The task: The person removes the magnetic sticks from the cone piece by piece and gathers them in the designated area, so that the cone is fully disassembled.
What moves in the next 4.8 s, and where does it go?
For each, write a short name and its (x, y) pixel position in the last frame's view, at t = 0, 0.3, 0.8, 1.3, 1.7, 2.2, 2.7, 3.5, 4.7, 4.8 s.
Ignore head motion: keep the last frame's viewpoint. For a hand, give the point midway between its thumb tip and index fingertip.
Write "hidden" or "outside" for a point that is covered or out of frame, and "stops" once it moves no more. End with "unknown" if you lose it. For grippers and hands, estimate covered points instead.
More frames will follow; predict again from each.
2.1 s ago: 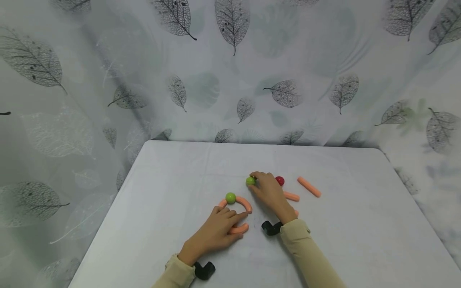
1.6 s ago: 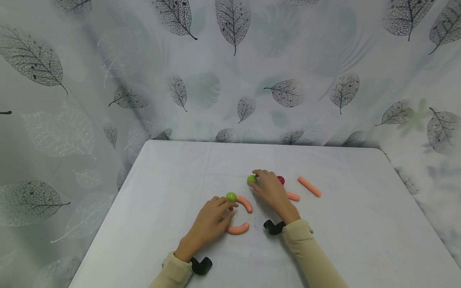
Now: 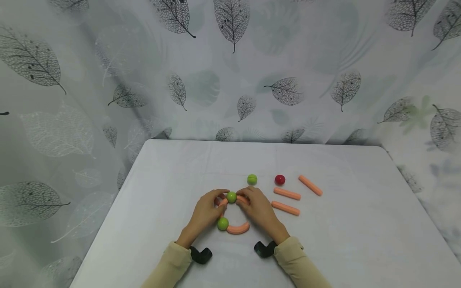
green magnetic ball: (231, 197) (232, 197) (232, 198) (230, 201) (230, 201) (232, 205) (232, 205) (244, 193) (266, 171) (266, 172)
green magnetic ball: (223, 224) (223, 224) (223, 224) (218, 227) stops
curved orange magnetic stick: (238, 230) (238, 230) (238, 230) (234, 235) (233, 236) (230, 240) (228, 241) (230, 237) stops
left hand: (230, 198) (230, 199) (229, 200) (225, 204) (225, 207) (226, 210) (226, 211) (225, 208) (219, 219) (218, 220)
right hand: (238, 199) (239, 198) (241, 195) (243, 192) (230, 203) (230, 208) (231, 208) (242, 195) (266, 172) (266, 172)

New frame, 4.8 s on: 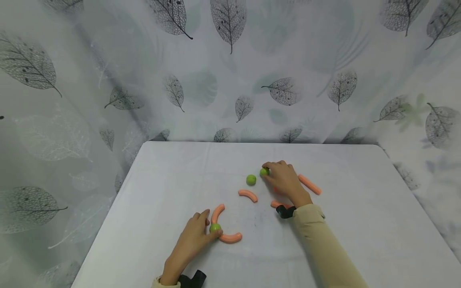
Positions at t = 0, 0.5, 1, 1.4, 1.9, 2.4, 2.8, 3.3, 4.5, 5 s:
green magnetic ball: (215, 230) (213, 228) (209, 223) (214, 223) (224, 225) (233, 222) (235, 225) (233, 223) (226, 218) (221, 212)
curved orange magnetic stick: (216, 213) (216, 212) (219, 212) (227, 215) (238, 218) (245, 217) (248, 221) (248, 223) (249, 227) (249, 229)
curved orange magnetic stick: (230, 238) (227, 241) (217, 242) (219, 245) (226, 247) (230, 245) (230, 248) (232, 244) (221, 239) (224, 233)
left hand: (218, 222) (216, 221) (215, 220) (222, 220) (231, 222) (238, 222) (239, 225) (238, 223) (230, 217) (226, 212)
right hand: (265, 172) (265, 173) (262, 179) (255, 199) (249, 214) (251, 221) (248, 223) (247, 224) (249, 228) (250, 231)

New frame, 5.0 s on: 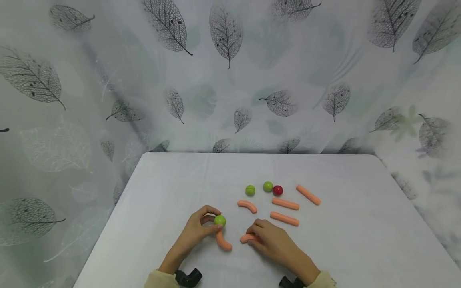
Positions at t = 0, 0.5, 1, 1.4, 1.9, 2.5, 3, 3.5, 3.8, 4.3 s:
green magnetic ball: (220, 221) (223, 220) (226, 222) (231, 228) (233, 231) (236, 230) (237, 228) (234, 223) (226, 218) (219, 215)
curved orange magnetic stick: (223, 242) (232, 239) (233, 241) (233, 250) (240, 252) (247, 246) (250, 243) (257, 240) (269, 239) (298, 227)
left hand: (224, 221) (226, 221) (229, 223) (233, 232) (235, 235) (239, 235) (241, 232) (238, 227) (231, 222) (223, 217)
right hand: (249, 240) (242, 230) (239, 234) (235, 242) (239, 245) (245, 242) (247, 243) (254, 243) (267, 240) (296, 227)

